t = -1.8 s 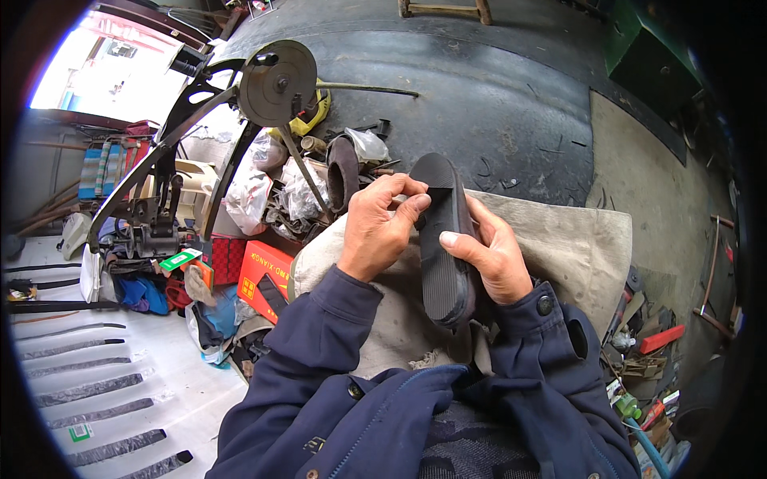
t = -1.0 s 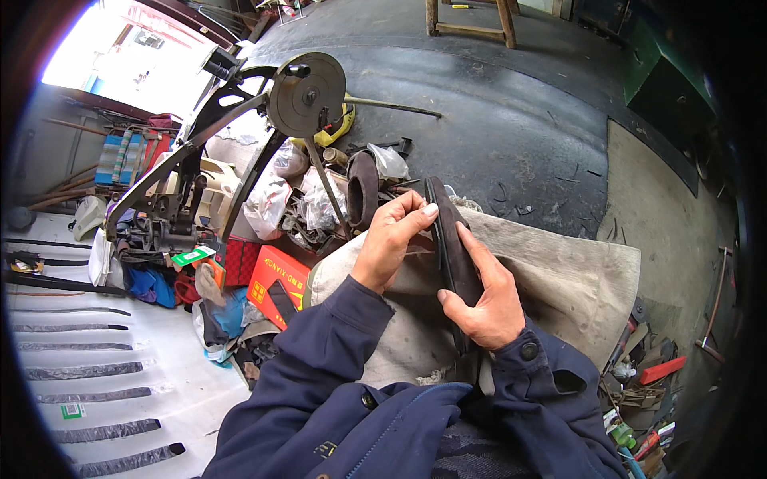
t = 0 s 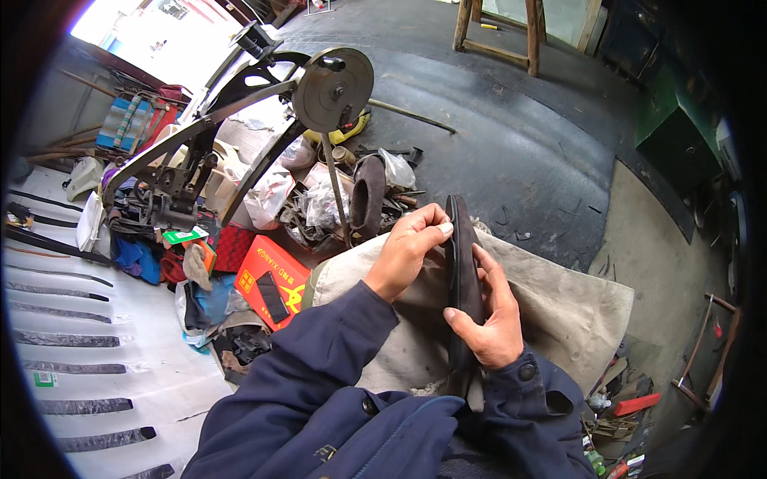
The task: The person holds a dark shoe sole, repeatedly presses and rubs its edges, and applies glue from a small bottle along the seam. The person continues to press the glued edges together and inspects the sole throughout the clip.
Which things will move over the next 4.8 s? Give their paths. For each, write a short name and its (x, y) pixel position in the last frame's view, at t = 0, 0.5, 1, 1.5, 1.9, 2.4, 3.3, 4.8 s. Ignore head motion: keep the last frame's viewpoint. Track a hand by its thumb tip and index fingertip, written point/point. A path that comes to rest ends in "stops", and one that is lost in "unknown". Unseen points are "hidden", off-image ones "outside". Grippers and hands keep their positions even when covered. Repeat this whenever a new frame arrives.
dark brown suede shoe with black sole: (464, 281) (469, 291) (470, 303) (469, 304) (470, 306) (477, 300) (473, 377) (442, 331)
left hand: (450, 226)/(448, 232) (467, 234)/(456, 250) (465, 239)/(470, 247) (465, 229)/(470, 248) (464, 232)/(479, 243) (493, 277)/(488, 232) (488, 384)/(520, 355) (449, 372)/(449, 357)
right hand: (453, 311)/(476, 247) (471, 288)/(485, 247) (481, 290)/(479, 251) (481, 292)/(479, 253) (480, 291)/(480, 253) (490, 297)/(507, 252) (510, 408)/(517, 386) (465, 375)/(460, 375)

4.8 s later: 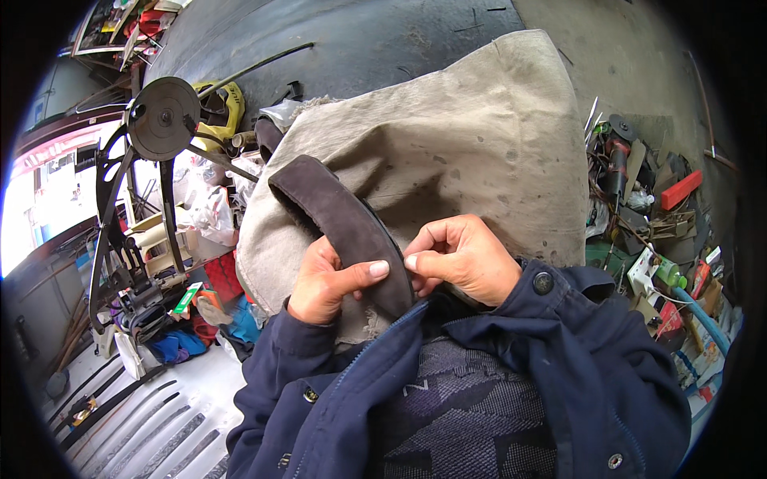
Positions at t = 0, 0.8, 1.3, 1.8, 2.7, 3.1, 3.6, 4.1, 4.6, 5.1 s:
dark brown suede shoe with black sole: (348, 231) (348, 228) (349, 225) (321, 212) (390, 181) (373, 186) (247, 319) (260, 306) stops
small white glue bottle: hidden (568, 114) (568, 114) (568, 114) (562, 120) (596, 100) (359, 304) (310, 283) (302, 283) (303, 286)
left hand: (383, 267)/(381, 251) (373, 250)/(364, 227) (371, 247)/(362, 224) (316, 220)/(310, 195) (440, 215)/(428, 193) (410, 201)/(403, 188) (255, 308)/(261, 301) (270, 298)/(275, 292) (274, 301)/(279, 294) (275, 301)/(278, 293)
right hand: (409, 260)/(408, 262) (415, 261)/(405, 261) (417, 274)/(408, 262) (563, 180)/(550, 158) (554, 120)/(563, 118) (590, 103)/(591, 93) (382, 309)/(372, 271) (347, 300)/(340, 269) (343, 301)/(337, 274) (343, 303)/(336, 276)

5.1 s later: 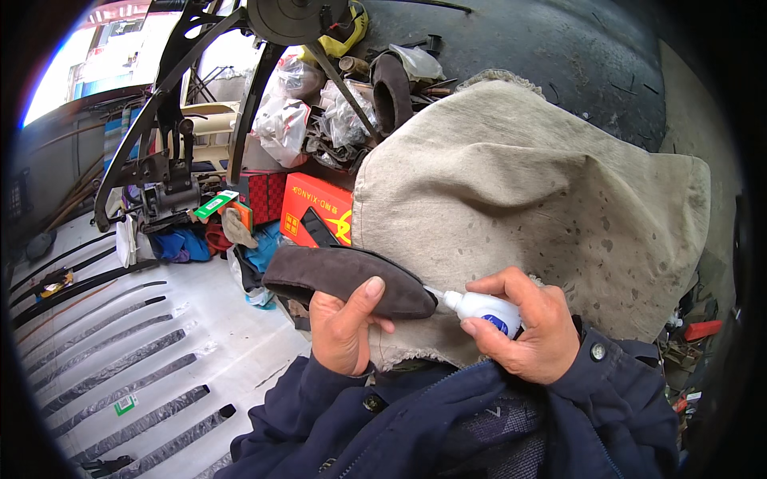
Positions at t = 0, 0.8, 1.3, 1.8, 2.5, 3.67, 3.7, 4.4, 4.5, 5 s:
dark brown suede shoe with black sole: (349, 279) (349, 278) (364, 214) (518, 147) (521, 207) (520, 211) (518, 208) (518, 199) (518, 195) (528, 193)
small white glue bottle: (487, 314) (514, 292) (732, 240) (657, 220) hidden hidden hidden hidden hidden hidden
left hand: (372, 280)/(375, 269) (364, 278)/(370, 266) (373, 234)/(365, 198) (549, 210)/(506, 142) (555, 290)/(530, 191) (556, 310)/(558, 261) (555, 307)/(557, 262) (553, 316)/(561, 260) (551, 312)/(557, 262) (554, 302)/(561, 262)
right hand: (472, 324)/(476, 292) (499, 311)/(506, 268) unknown

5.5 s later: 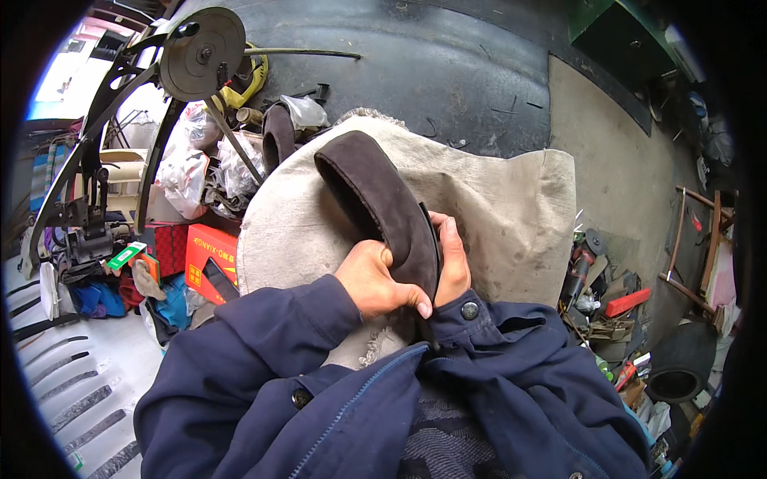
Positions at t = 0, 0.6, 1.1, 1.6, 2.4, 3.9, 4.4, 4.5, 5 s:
dark brown suede shoe with black sole: (387, 218) (388, 220) (384, 217) (388, 219) (403, 203) stops
left hand: (434, 304)/(437, 259) (412, 309)/(418, 264) (423, 306)/(404, 284) (423, 312)/(420, 284) (437, 303)/(404, 279) stops
right hand: (456, 217)/(414, 216) (451, 223)/(415, 219) (450, 223)/(407, 228) (427, 235)/(413, 231) (434, 232)/(438, 216) (459, 216)/(430, 213) stops

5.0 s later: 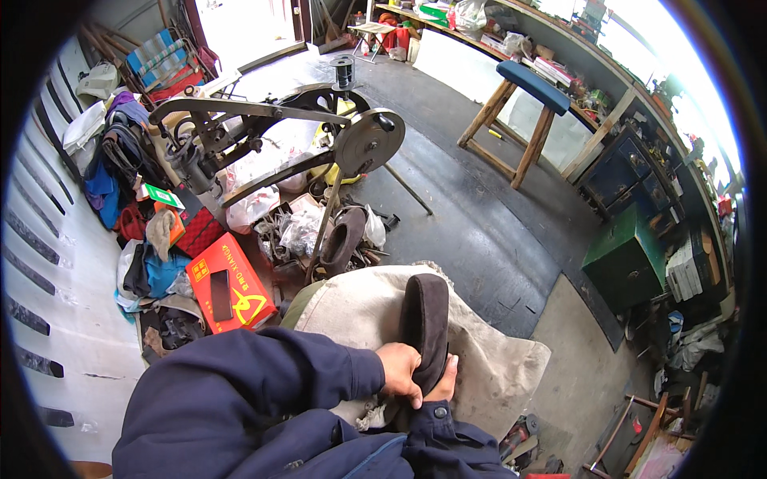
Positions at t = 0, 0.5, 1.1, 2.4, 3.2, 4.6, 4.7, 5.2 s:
left hand: (419, 406)/(400, 382) (417, 406)/(401, 383) (418, 407)/(403, 385) (419, 405)/(406, 384) (416, 407)/(400, 383) (400, 406)/(396, 386) (394, 402)/(394, 382) (404, 411)/(383, 386)

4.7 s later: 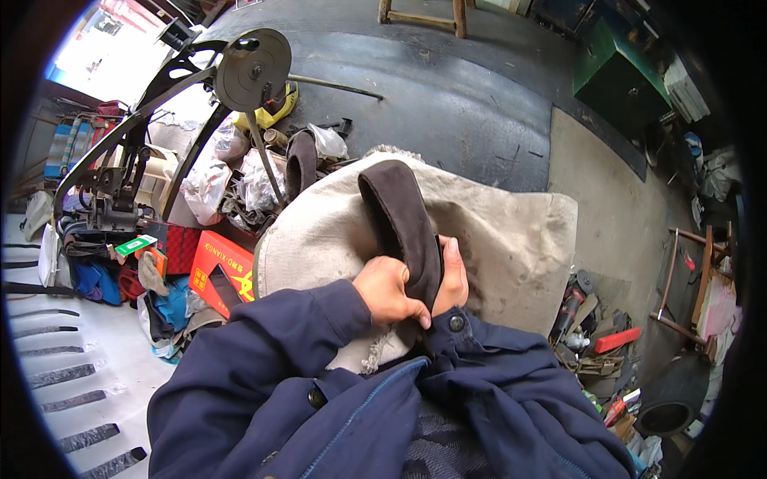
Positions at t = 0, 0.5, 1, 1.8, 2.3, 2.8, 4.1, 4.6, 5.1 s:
dark brown suede shoe with black sole: (405, 235) (405, 235) (405, 236) (404, 238) (404, 235) (404, 233) (317, 231) (286, 274) (293, 270)
left hand: (413, 320)/(405, 296) (425, 327)/(393, 307) (426, 324)/(396, 302) (427, 319)/(421, 299) (425, 314)/(421, 291) (435, 303)/(441, 267) (364, 272)/(359, 264) (321, 297)/(322, 288) (319, 291)/(318, 281)
right hand: (456, 241)/(429, 241) (456, 241)/(429, 240) (458, 242)/(426, 240) (464, 234)/(425, 237) (466, 231)/(427, 235) (463, 236)/(427, 232) (405, 257)/(382, 261) (361, 300)/(351, 301) (357, 298)/(352, 303)

